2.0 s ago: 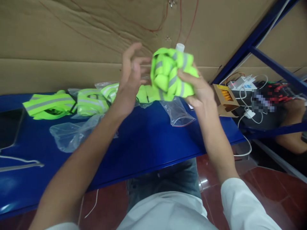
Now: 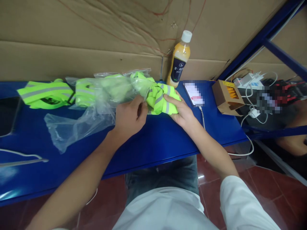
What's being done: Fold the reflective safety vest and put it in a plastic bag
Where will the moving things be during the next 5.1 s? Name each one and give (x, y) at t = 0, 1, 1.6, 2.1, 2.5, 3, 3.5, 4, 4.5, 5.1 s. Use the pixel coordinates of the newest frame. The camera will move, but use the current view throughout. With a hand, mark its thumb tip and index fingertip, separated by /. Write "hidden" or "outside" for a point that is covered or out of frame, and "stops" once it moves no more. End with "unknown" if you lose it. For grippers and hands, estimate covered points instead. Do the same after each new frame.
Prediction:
neon yellow reflective safety vest: (163, 100) (164, 102) (166, 96) (160, 105) (158, 109) (163, 104) (163, 101) (158, 105) (164, 101) (160, 98)
clear zip bag with red seal line: (119, 93) (127, 102) (123, 108) (116, 104) (115, 101) (126, 104) (123, 93) (122, 98) (130, 102) (128, 98)
crumpled clear plastic bag: (78, 127) (86, 131) (76, 128) stops
left hand: (145, 106)/(141, 111) (148, 113)/(147, 117) (147, 109)/(144, 118) (145, 106)/(144, 111) (140, 103)/(141, 106) (150, 112)/(151, 115) (147, 110)/(149, 110) (144, 106)/(146, 107) (150, 110)/(152, 113) (151, 110)/(147, 115)
right hand: (163, 96)/(166, 89) (164, 97)/(172, 94) (169, 93)/(178, 87) (156, 102)/(164, 95) (155, 105)/(161, 98) (161, 100)/(168, 95) (164, 98)/(172, 94) (150, 106)/(160, 98) (161, 104)/(171, 94) (156, 106)/(167, 92)

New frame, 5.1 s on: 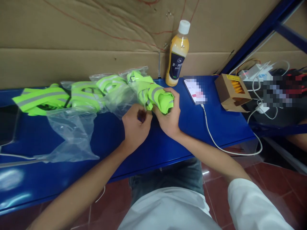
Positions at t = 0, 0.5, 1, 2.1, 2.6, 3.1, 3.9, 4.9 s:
neon yellow reflective safety vest: (157, 98) (157, 99) (163, 93) (153, 108) (153, 108) (153, 111) (150, 108) (149, 120)
clear zip bag with red seal line: (123, 100) (120, 103) (135, 93) (136, 110) (137, 113) (139, 114) (137, 112) (133, 115)
left hand: (149, 111)/(146, 116) (148, 109)/(148, 112) (149, 113)/(147, 101) (156, 120)/(145, 101) (154, 118)/(146, 102) (159, 123)/(147, 103) (157, 120)/(144, 96) (150, 117)/(149, 104)
right hand: (155, 106)/(165, 92) (158, 97)/(162, 87) (162, 94)/(169, 83) (151, 125)/(148, 99) (153, 107)/(154, 96) (151, 113)/(154, 100) (154, 118)/(151, 93) (160, 118)/(147, 118)

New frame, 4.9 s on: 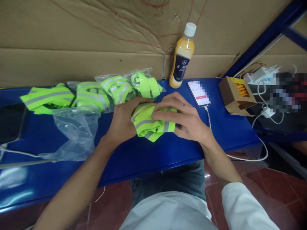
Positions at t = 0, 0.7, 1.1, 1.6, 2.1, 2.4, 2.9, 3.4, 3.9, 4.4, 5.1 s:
neon yellow reflective safety vest: (153, 121) (154, 116) (156, 119) (158, 117) (155, 121) (154, 122) (152, 117) (152, 114) (154, 114) (154, 118) (147, 110)
clear zip bag with red seal line: (137, 116) (141, 111) (144, 110) (140, 106) (135, 104) (131, 105) (127, 106) (129, 105) (131, 107) (131, 107) (137, 108)
left hand: (154, 118)/(153, 105) (157, 126)/(157, 100) (148, 114)/(145, 117) (142, 114)/(141, 116) (146, 112)/(144, 116) (147, 113)/(147, 119) (151, 113)/(150, 119) (144, 107)/(143, 113) (147, 109)/(145, 115) (148, 110)/(147, 116) (135, 98)/(134, 107)
right hand: (164, 120)/(151, 120) (166, 116)/(152, 114) (165, 116)/(152, 120) (172, 115)/(170, 92) (155, 121)/(157, 109) (156, 118)/(153, 114) (157, 113)/(150, 107) (152, 112)/(153, 112) (155, 111)/(153, 110) (151, 110)/(152, 115) (149, 135)/(147, 99)

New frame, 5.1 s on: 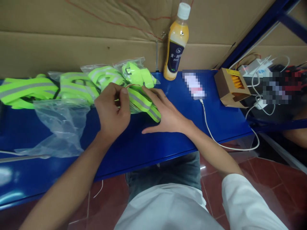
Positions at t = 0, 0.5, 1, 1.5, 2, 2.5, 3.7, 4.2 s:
neon yellow reflective safety vest: (140, 102) (145, 107) (143, 102) (144, 106) (143, 111) (142, 114) (145, 115) (145, 118)
clear zip bag with red seal line: (129, 99) (125, 103) (132, 106) (137, 108) (136, 111) (137, 114) (144, 113) (145, 115)
left hand: (126, 87)/(125, 99) (143, 101)/(140, 108) unknown
right hand: (143, 128)/(139, 89) (149, 110)/(147, 103) (146, 109)/(143, 95) (145, 110)/(152, 99) (146, 111)/(146, 113) (147, 112)/(153, 102) (148, 94)/(156, 96) (148, 92)/(155, 100)

